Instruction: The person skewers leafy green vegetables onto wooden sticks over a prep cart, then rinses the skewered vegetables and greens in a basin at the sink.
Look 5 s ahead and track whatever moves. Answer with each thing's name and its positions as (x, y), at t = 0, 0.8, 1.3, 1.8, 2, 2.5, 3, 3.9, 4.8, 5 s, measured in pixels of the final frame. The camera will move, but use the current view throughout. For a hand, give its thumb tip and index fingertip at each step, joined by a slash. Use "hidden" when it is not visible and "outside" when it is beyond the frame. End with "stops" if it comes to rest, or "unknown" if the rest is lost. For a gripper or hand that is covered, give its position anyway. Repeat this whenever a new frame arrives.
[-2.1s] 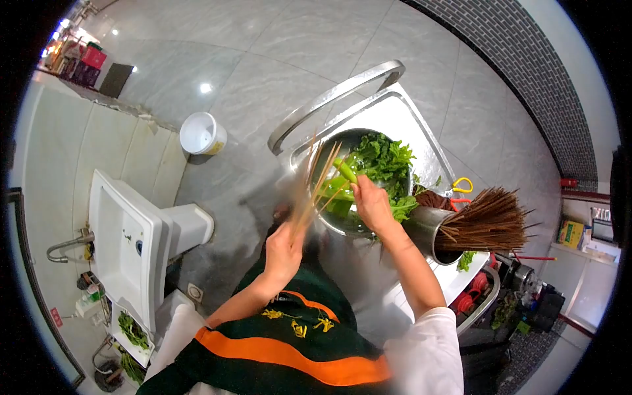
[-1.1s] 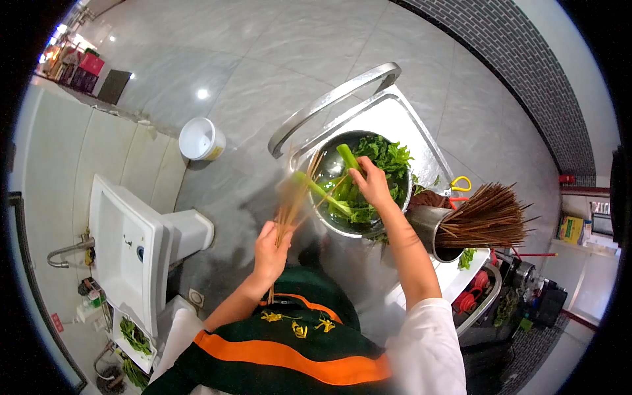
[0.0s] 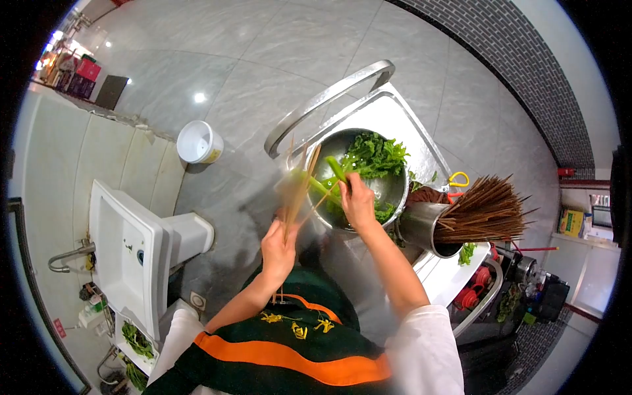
bundle of wooden skewers: (291, 215) (292, 231) (186, 256) (180, 242) (207, 234) (216, 232) (216, 227) (217, 230) (270, 229) (279, 225)
pair of leafy green stalks: (333, 188) (335, 201) (364, 197) (447, 284) (467, 295) (472, 246) (476, 247) (474, 253) stops
left hand: (295, 229)/(296, 225) (293, 248)/(298, 236) (198, 276)/(204, 269) (188, 260)/(192, 249) (218, 251)/(220, 237) (225, 253)/(227, 242) (226, 248)/(228, 237) (225, 251)/(227, 240) (271, 248)/(273, 237) (280, 240)/(281, 233)
right hand: (342, 183)/(348, 180) (331, 201)/(333, 188) (357, 188)/(361, 174) (430, 286)/(436, 268) (459, 292)/(458, 285) (467, 240)/(466, 233) (471, 236)/(478, 227) (465, 260)/(472, 256) (333, 187)/(329, 176) (334, 180)/(333, 172)

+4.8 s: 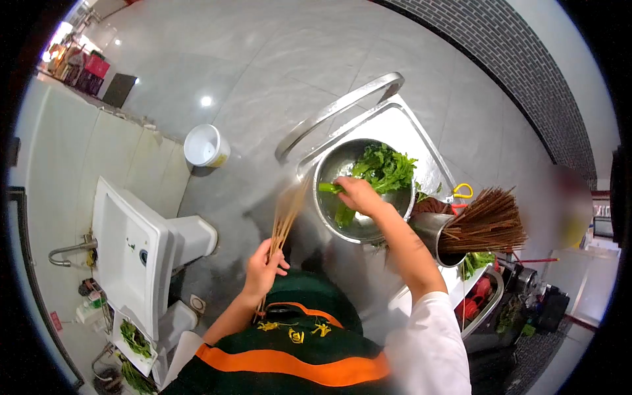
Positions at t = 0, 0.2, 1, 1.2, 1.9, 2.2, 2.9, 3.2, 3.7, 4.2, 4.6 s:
bundle of wooden skewers: (279, 233) (289, 229) (308, 221) (308, 222) (261, 214) (204, 207) (272, 213) (265, 221) (278, 209) (220, 229) (241, 224)
leafy green stalk: (370, 182) (373, 180) (384, 184) (380, 191) (377, 195) (394, 211) (460, 294) (486, 300) (535, 337) (482, 260) (479, 257)
left hand: (281, 252)/(282, 241) (290, 244)/(290, 238) (302, 241)/(301, 235) (302, 243)/(301, 237) (263, 227)/(269, 227) (212, 218)/(220, 221) (280, 221)/(284, 224) (271, 229)/(276, 231) (283, 220)/(287, 222) (230, 238)/(235, 237) (251, 231)/(255, 232)
right hand: (341, 195)/(337, 184) (343, 188)/(342, 180) (352, 184)/(358, 179) (351, 194)/(355, 187) (358, 193)/(364, 187) (388, 206)/(397, 203) (465, 296)/(466, 297) (502, 285)/(503, 287) (555, 332)/(555, 333) (475, 252)/(478, 248) (471, 251)/(474, 251)

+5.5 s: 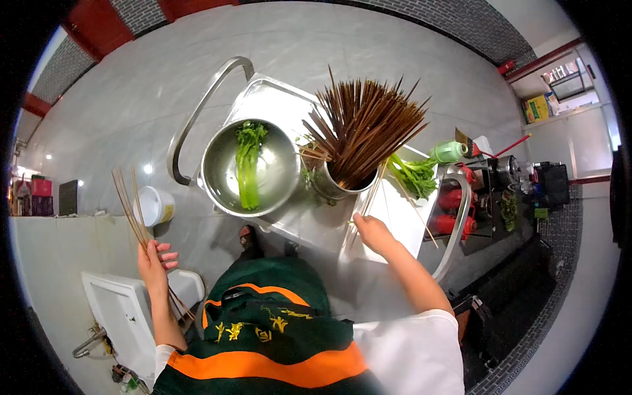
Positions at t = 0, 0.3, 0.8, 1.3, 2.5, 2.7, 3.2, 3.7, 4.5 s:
bundle of wooden skewers: (141, 235) (142, 231) (130, 249) (179, 225) (184, 201) (191, 201) (200, 203) (195, 214) (195, 208)
bunch of leafy green stalks: (248, 166) (248, 166) (248, 166) (243, 165) (228, 165) (233, 170) (229, 184) (224, 192) (224, 189)
left hand: (149, 243)/(155, 242) (148, 238)/(155, 238) (136, 256)/(142, 255) (178, 246)/(181, 242) (184, 217)/(182, 215) (191, 222)/(189, 219) (200, 223)/(200, 219) (192, 241)/(191, 233) (194, 226)/(193, 221)
right hand: (361, 227)/(356, 220) (359, 234)/(356, 227) (298, 208)/(290, 192) (248, 183)/(238, 182) (222, 162)/(227, 160) (228, 171)/(232, 169) (237, 168)/(236, 164) (244, 176)/(234, 181) (222, 157)/(227, 157)

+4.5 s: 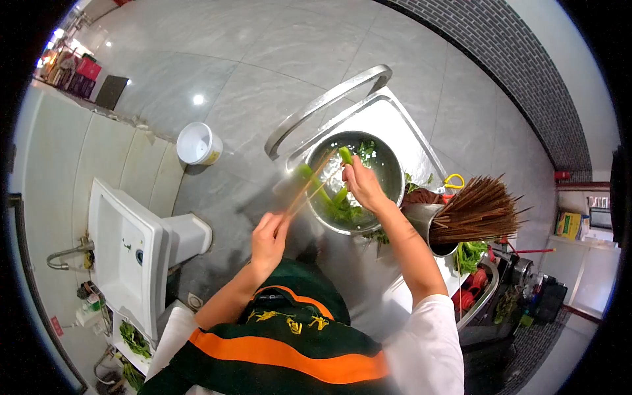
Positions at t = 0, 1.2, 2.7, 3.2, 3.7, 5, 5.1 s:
bundle of wooden skewers: (295, 203) (305, 208) (287, 225) (294, 199) (303, 201) (303, 204) (306, 210)
bunch of leafy green stalks: (331, 197) (337, 195) (335, 208) (334, 192) (341, 193) (351, 190) (353, 190)
left hand: (286, 222)/(287, 215) (295, 227)/(296, 223) (273, 243)/(277, 234) (285, 224)/(286, 210) (297, 220)/(296, 213) (306, 216)/(303, 214) (308, 225)/(305, 224)
right hand: (346, 167)/(348, 168) (349, 183)/(353, 183) (343, 194)/(334, 187) (357, 163)/(360, 160) (360, 167)/(365, 164) (313, 199)/(303, 200) (319, 201)/(309, 204)

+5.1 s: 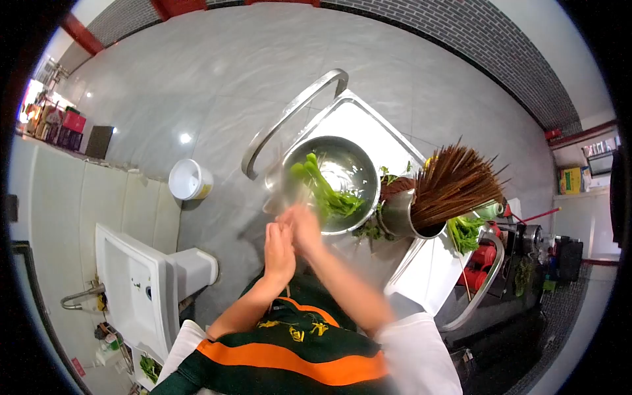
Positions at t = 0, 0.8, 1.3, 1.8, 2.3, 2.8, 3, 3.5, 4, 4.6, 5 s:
bundle of wooden skewers: (280, 215) (178, 222) (226, 191) (449, 204) hidden hidden hidden hidden hidden hidden hidden
bunch of leafy green stalks: (325, 191) (333, 187) (410, 257) (507, 265) (456, 226) (461, 224) stops
left hand: (285, 229)/(283, 228) (176, 217)/(187, 222) (287, 214)/(303, 211) (439, 224)/(436, 221) (402, 253)/(404, 248) (410, 262)/(405, 258) (409, 269)/(404, 266) (404, 257)/(412, 244) (402, 257)/(400, 241) (409, 257)/(404, 243) (422, 261)/(426, 248)
right hand: (295, 206)/(287, 211) (336, 214)/(337, 221) (423, 318)/(417, 329) (510, 314)/(503, 321) (443, 236)/(442, 236) (454, 242)/(459, 238) (437, 242)/(446, 236) (440, 227)/(447, 223) (436, 227)/(455, 225) (459, 280)/(461, 278) (417, 265)/(424, 261)

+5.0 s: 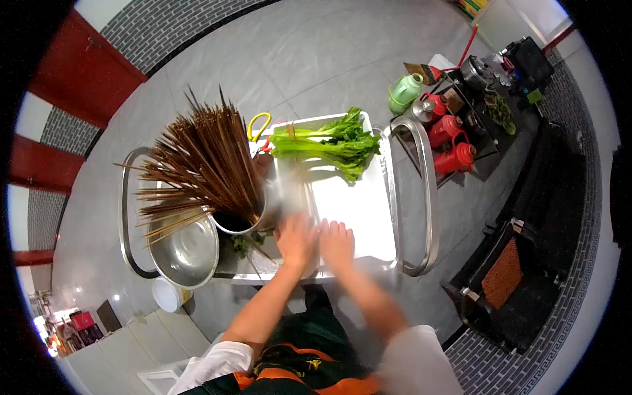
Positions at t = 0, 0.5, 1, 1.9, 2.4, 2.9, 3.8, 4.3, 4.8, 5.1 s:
bunch of leafy green stalks: (328, 148) (328, 148) (328, 148) (328, 148) (334, 269) (300, 352) (312, 225) hidden hidden hidden
white rectangular tray: (334, 196) (334, 196) (334, 196) (337, 200) (328, 312) (305, 384) (311, 250) (286, 242) hidden hidden
left hand: (315, 228)/(305, 213) (316, 226)/(301, 199) (316, 224)/(302, 201) (300, 245)/(292, 230) (288, 339)/(285, 334) outside (255, 294)/(259, 287) (253, 310)/(251, 308) outside outside
right hand: (320, 233)/(326, 221) (376, 155)/(388, 141) (353, 209)/(356, 207) (328, 240)/(328, 232) (347, 350)/(345, 340) outside/(359, 386) (333, 259)/(342, 248) (296, 258)/(303, 242) (286, 308)/(283, 295) outside

